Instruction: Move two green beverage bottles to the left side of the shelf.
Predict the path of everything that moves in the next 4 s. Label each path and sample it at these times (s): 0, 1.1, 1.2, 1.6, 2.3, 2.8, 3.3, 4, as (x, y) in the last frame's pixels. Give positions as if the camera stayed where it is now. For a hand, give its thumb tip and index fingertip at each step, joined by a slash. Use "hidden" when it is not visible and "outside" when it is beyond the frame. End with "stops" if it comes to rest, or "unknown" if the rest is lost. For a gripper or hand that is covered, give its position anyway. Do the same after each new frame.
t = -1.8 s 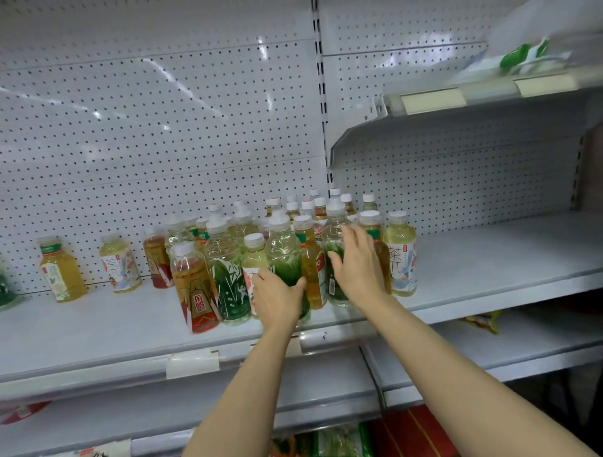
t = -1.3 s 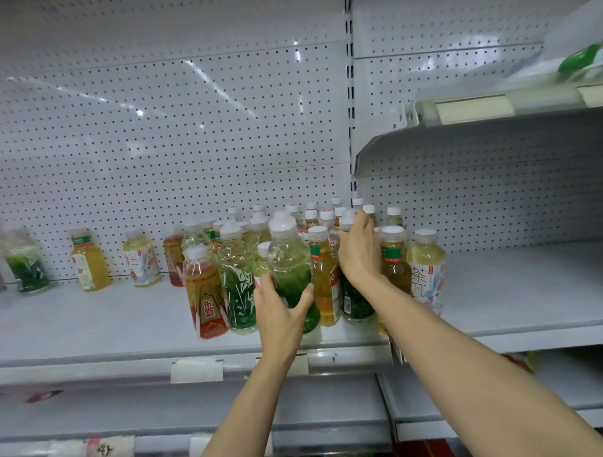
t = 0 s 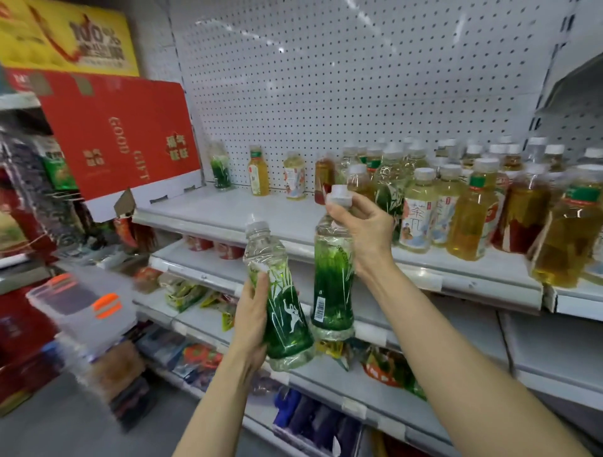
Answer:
green sports drink bottle: (277, 297) (161, 223) (160, 215) (172, 189) (184, 173) (189, 172) (198, 171) (212, 170)
green sports drink bottle: (334, 269) (202, 216) (200, 209) (197, 184) (198, 168) (202, 172) (219, 171) (231, 167)
left hand: (271, 270)/(276, 276) (163, 211)/(169, 213) (159, 201)/(168, 205) (171, 179)/(174, 181) (184, 167)/(187, 166) (191, 171)/(192, 165) (201, 183)/(196, 173) (213, 179)/(210, 173)
right hand: (326, 213)/(339, 196) (196, 174)/(216, 168) (194, 168)/(213, 162) (194, 147)/(210, 142) (197, 141)/(211, 137) (197, 154)/(214, 149) (211, 179)/(228, 175) (224, 176)/(240, 176)

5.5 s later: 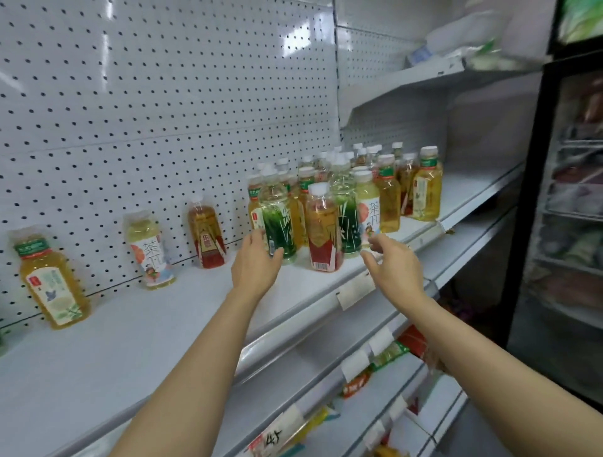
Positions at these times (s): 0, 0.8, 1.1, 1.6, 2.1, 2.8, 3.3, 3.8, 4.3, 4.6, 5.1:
green sports drink bottle: (277, 217) (275, 215) (259, 217) (227, 252) (145, 299) outside outside outside outside outside outside
green sports drink bottle: (345, 207) (347, 206) (356, 200) (380, 178) (287, 247) (71, 319) outside outside outside stops
left hand: (280, 247)/(264, 231) (290, 209)/(263, 212) (285, 205)/(251, 209) (247, 221)/(216, 236) (155, 265)/(114, 275) outside outside outside outside outside (56, 347)/(38, 321)
right hand: (363, 250)/(370, 241) (325, 193)/(344, 176) (336, 187)/(347, 165) (369, 150)/(375, 138) (281, 201)/(277, 189) (45, 269)/(58, 248) outside outside outside outside (136, 307)/(156, 288)

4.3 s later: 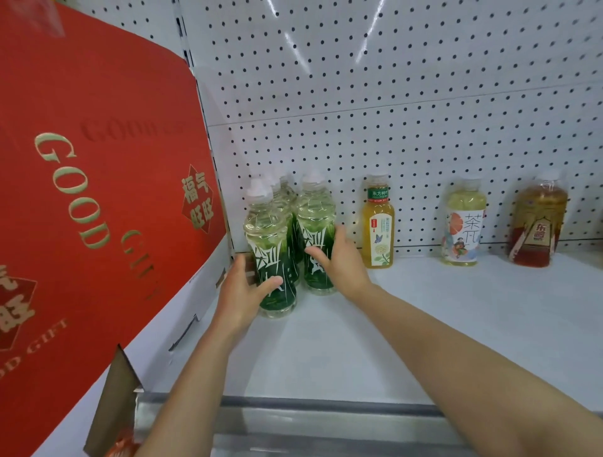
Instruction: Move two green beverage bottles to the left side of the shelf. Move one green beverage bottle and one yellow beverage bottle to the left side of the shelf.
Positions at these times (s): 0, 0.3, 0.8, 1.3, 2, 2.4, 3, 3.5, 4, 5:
green sports drink bottle: (269, 250) (275, 238) stops
green sports drink bottle: outside outside outside outside outside outside outside outside outside (369, 293)
yellow tea bottle with green neck band: outside outside outside outside outside outside outside outside outside (572, 280)
left hand: (284, 275)/(265, 248) (277, 264)/(230, 235) (430, 298)/(414, 266) outside outside outside outside outside outside (429, 237)/(373, 218)
right hand: (303, 244)/(327, 232) (327, 258)/(349, 252) (517, 293)/(531, 278) outside outside outside outside outside outside (561, 306)/(561, 268)

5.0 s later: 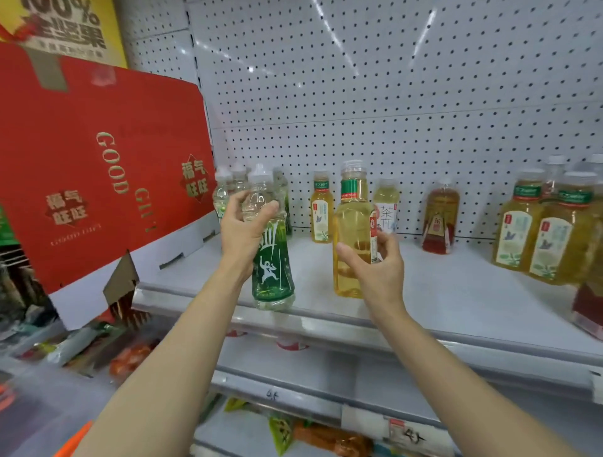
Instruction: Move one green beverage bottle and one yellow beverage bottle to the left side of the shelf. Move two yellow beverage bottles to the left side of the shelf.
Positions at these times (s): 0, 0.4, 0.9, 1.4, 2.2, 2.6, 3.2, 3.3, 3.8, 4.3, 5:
green sports drink bottle: (268, 240) (239, 229) (253, 225) stops
yellow tea bottle with green neck band: (354, 234) (310, 231) (313, 234) (325, 228) (347, 216) (343, 210) stops
yellow tea bottle with green neck band: (519, 221) (519, 221) (519, 221) (519, 221) (519, 221) (519, 221) (519, 221) (519, 221) (519, 221) (517, 225) (499, 215)
left hand: (278, 202)/(255, 189) (252, 203)/(232, 187) (272, 227)/(239, 191) (267, 225)/(234, 191) (335, 207)/(314, 190) (331, 213)/(315, 194) (365, 209)/(353, 183) (389, 217)/(380, 191) (516, 242)/(497, 217) (530, 187)/(506, 185) (513, 164)/(505, 171)
right hand: (337, 245)/(365, 231) (295, 239)/(322, 226) (301, 249)/(320, 232) (304, 244)/(340, 219) (336, 223)/(362, 205) (339, 217)/(353, 206) (383, 225)/(392, 213) (403, 230)/(415, 217) (568, 259)/(587, 238) outside outside

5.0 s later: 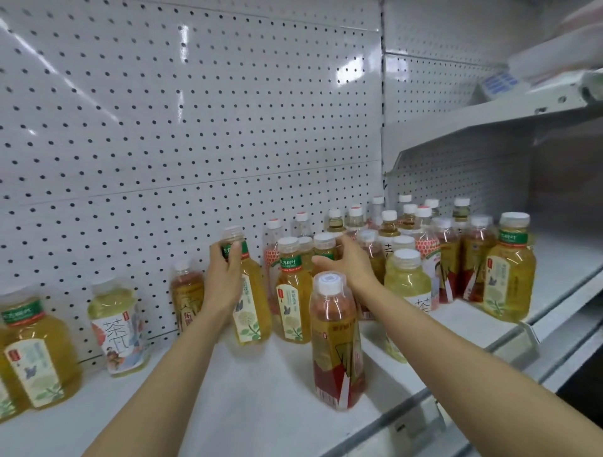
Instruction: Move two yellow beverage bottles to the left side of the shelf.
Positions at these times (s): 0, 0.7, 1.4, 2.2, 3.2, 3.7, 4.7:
yellow tea bottle with green neck band: (245, 289) (192, 298) outside outside outside outside outside
yellow tea bottle with green neck band: (326, 264) (363, 198) (121, 359) outside (12, 374) stops
left hand: (235, 239)/(235, 245) (175, 238)/(175, 238) outside outside (5, 426)/outside (10, 402)/outside (370, 347)/(301, 295)
right hand: (314, 258)/(325, 242) (371, 128)/(362, 131) (104, 226)/(111, 240) outside outside/(30, 367) (75, 385)/(107, 354) (384, 395)/(390, 367)

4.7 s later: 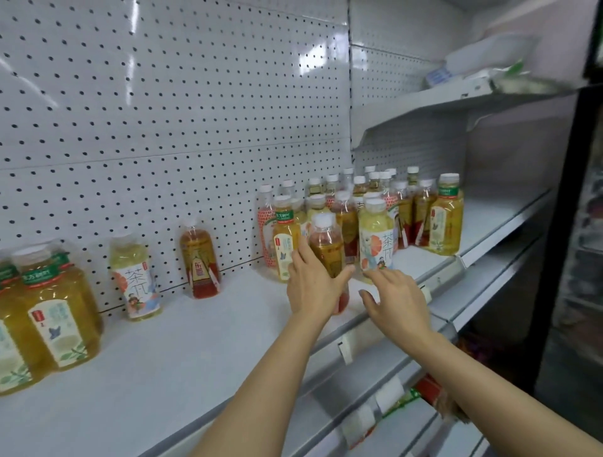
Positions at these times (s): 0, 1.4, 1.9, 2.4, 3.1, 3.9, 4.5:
amber drink bottle with red and gold label: (328, 262) (251, 257) (245, 255) (248, 244) (248, 244) (233, 253) (231, 250)
pale yellow tea bottle with white fruit label: (376, 240) (376, 244) (361, 253) (281, 281) (184, 297) (167, 276) (169, 272)
left hand: (353, 263)/(300, 234) (270, 250)/(234, 240) (255, 255)/(227, 242) (307, 266)/(270, 245) (203, 286)/(160, 259) (181, 272)/(144, 248) (180, 269)/(140, 246)
right hand: (364, 297)/(367, 279) (360, 254)/(383, 232) (345, 264)/(369, 242) (264, 292)/(289, 266) (233, 286)/(237, 251) (242, 256)/(226, 210) (239, 256)/(235, 215)

